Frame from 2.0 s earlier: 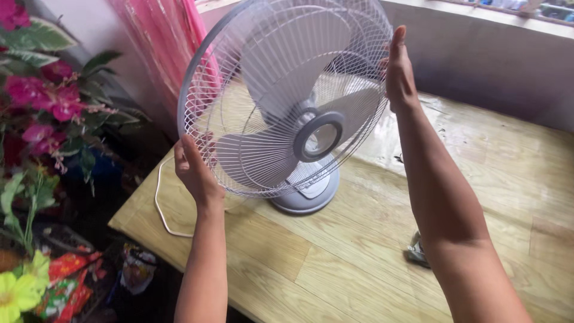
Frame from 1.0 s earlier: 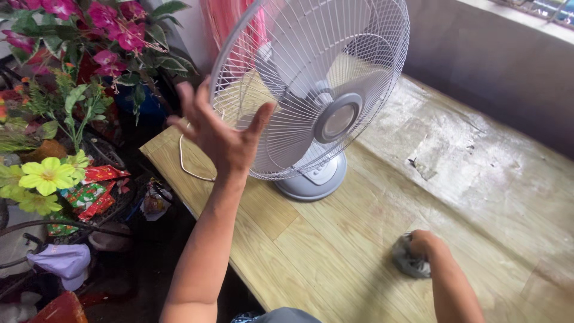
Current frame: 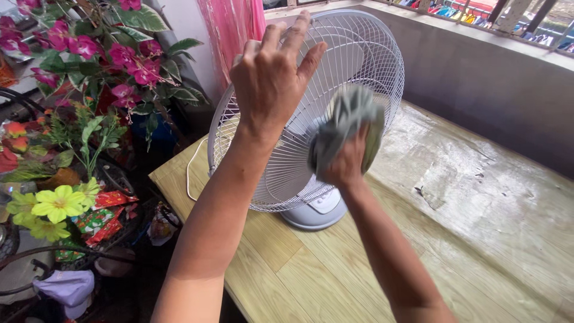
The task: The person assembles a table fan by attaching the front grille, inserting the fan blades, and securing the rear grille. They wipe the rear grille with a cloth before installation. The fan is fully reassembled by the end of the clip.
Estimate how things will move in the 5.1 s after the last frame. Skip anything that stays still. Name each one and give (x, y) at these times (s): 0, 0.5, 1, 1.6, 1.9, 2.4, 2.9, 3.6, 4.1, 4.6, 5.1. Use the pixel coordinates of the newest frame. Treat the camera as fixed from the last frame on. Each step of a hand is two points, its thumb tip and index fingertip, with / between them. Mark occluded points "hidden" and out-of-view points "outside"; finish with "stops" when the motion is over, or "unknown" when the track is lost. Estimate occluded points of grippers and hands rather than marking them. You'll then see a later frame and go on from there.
grey table fan: (307, 127) (306, 130) (309, 159) (317, 135) (316, 131) (315, 131) (295, 130) (306, 139) (308, 130) (312, 126) (306, 131)
grey-green cloth: (346, 126) (365, 201) (321, 71) (315, 17) (383, 57) (348, 144) (262, 120) (308, 195) (322, 189) (375, 81) (347, 169)
left hand: (327, 49)/(306, 15) (329, 64)/(304, 21) (294, 30)/(295, 30) (329, 64)/(302, 35) (331, 71)/(303, 30) (331, 70)/(305, 27) (270, 59)/(282, 22) (272, 149)/(199, 97) (276, 142)/(203, 97) (280, 138)/(206, 93) (276, 140)/(201, 94)
right hand: (320, 142)/(325, 128) (378, 194)/(380, 186) (305, 124)/(309, 78) (346, 36)/(345, 18) (398, 66)/(397, 50) (344, 175)/(356, 146) (345, 147)/(359, 112) (299, 186)/(317, 160) (313, 183)/(325, 158) (388, 44)/(392, 26) (339, 177)/(370, 142)

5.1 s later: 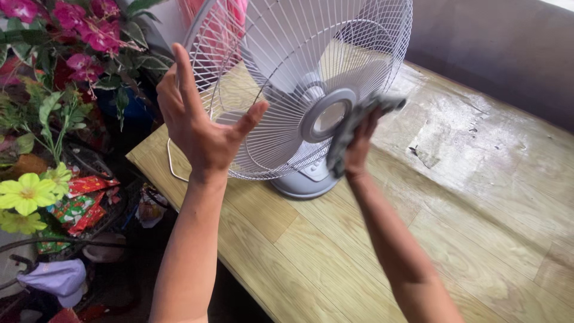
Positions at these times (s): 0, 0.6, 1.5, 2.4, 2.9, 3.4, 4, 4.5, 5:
grey table fan: (303, 92) (303, 94) (288, 87) (285, 82) (283, 90) (303, 99) (317, 96) (315, 89) (298, 92)
grey-green cloth: (354, 127) (321, 137) (350, 52) (311, 114) (317, 62) (357, 16) (425, 55) (423, 61) (429, 52)
left hand: (270, 104)/(179, 54) (272, 107)/(182, 58) (246, 96)/(180, 50) (245, 84)/(177, 50) outside outside outside outside unknown
right hand: (338, 143)/(368, 103) (308, 135)/(333, 108) (324, 41)/outside (293, 120)/(290, 94) (311, 77)/(311, 34) outside (429, 32)/(432, 21) (428, 31)/(427, 25) (439, 35)/(444, 22)

